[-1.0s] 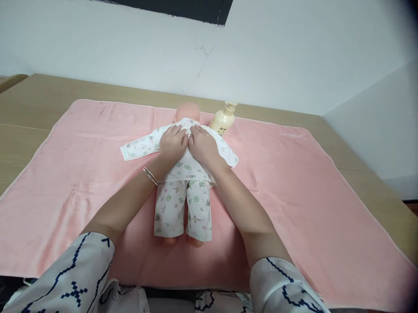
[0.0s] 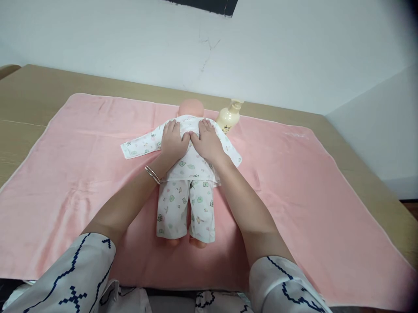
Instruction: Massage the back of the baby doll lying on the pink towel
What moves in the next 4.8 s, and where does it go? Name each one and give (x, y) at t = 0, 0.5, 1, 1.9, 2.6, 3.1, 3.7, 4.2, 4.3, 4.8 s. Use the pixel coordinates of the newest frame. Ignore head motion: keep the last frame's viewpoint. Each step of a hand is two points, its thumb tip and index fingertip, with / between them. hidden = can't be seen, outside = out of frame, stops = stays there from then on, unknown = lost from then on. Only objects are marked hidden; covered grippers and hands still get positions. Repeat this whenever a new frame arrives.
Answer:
left hand: (186, 133)/(182, 123) (185, 133)/(183, 123) (185, 133)/(184, 128) (185, 134)/(186, 129) (185, 134)/(185, 134) (186, 134)/(186, 132) (185, 135)/(187, 130) (185, 133)/(184, 122) (185, 133)/(184, 123) (182, 135)/(185, 129)
right hand: (191, 132)/(200, 121) (192, 132)/(199, 126) (191, 133)/(196, 128) (192, 135)/(193, 129) (192, 135)/(192, 132) (191, 135)/(191, 128) (191, 136)/(189, 125) (189, 136)/(190, 122) (189, 137)/(190, 122) (189, 140)/(190, 126)

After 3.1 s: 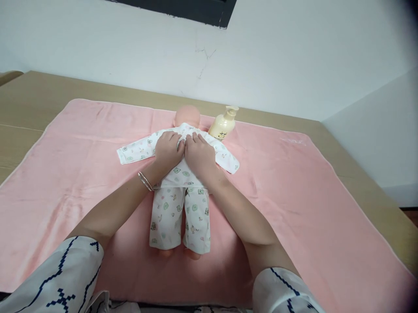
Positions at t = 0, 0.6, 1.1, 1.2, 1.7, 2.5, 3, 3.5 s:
left hand: (182, 140)/(182, 138) (181, 141)/(183, 136) (181, 139)/(180, 129) (181, 139)/(180, 129) (178, 141)/(181, 135) (180, 142)/(182, 132) (179, 141)/(180, 135) (179, 139)/(179, 131)

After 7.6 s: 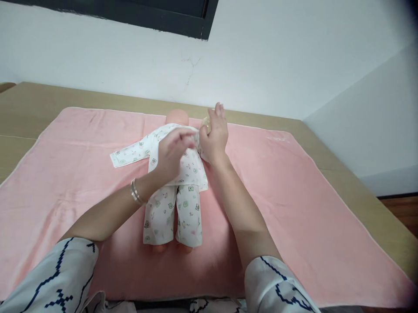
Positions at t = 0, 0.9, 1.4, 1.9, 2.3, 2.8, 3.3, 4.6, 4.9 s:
left hand: (183, 131)/(190, 133) (176, 111)/(191, 113) (162, 117)/(181, 118) (156, 115)/(180, 120) (195, 155)/(192, 124) unknown
right hand: (206, 125)/(206, 107) (202, 127)/(203, 114) (205, 123)/(211, 105) (157, 159)/(164, 130) (206, 147)/(189, 108) unknown

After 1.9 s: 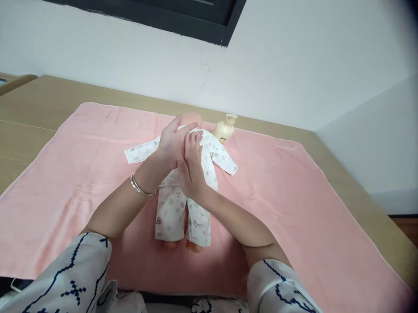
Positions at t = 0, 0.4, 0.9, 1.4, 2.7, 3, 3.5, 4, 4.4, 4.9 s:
left hand: (180, 116)/(200, 122) (224, 157)/(220, 127) unknown
right hand: (179, 158)/(187, 131) (239, 151)/(220, 112) unknown

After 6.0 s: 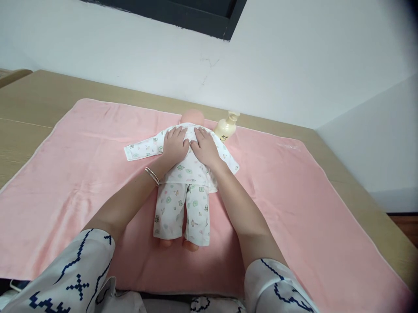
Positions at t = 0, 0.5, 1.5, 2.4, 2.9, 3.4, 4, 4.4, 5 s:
left hand: (185, 140)/(186, 130) (184, 139)/(186, 138) (186, 140)/(185, 130) (186, 140)/(188, 131) (188, 138)/(187, 129) (186, 138)/(187, 136) (186, 137)/(189, 138) (188, 136)/(188, 130) (189, 136)/(188, 129)
right hand: (193, 141)/(194, 129) (194, 140)/(194, 140) (194, 140)/(198, 131) (194, 140)/(198, 132) (192, 141)/(198, 130) (192, 140)/(194, 138) (192, 143)/(194, 136) (191, 139)/(196, 130) (191, 140)/(197, 129)

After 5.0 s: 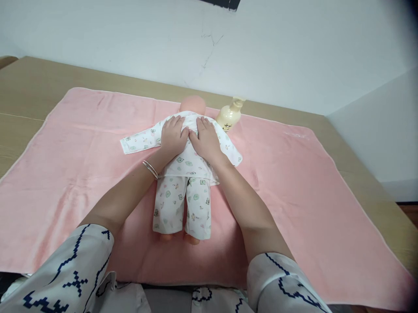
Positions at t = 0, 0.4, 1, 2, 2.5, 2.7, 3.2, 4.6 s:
left hand: (188, 126)/(187, 119) (187, 128)/(187, 118) (182, 132)/(187, 127) (185, 129)/(183, 118) (184, 130)/(184, 129) (184, 130)/(184, 126) (185, 130)/(189, 121) (186, 130)/(185, 118)
right hand: (191, 130)/(197, 118) (191, 130)/(196, 118) (190, 135)/(195, 123) (191, 129)/(196, 117) (194, 131)/(196, 135) (194, 127)/(197, 123) (194, 128)/(197, 121) (193, 128)/(198, 119)

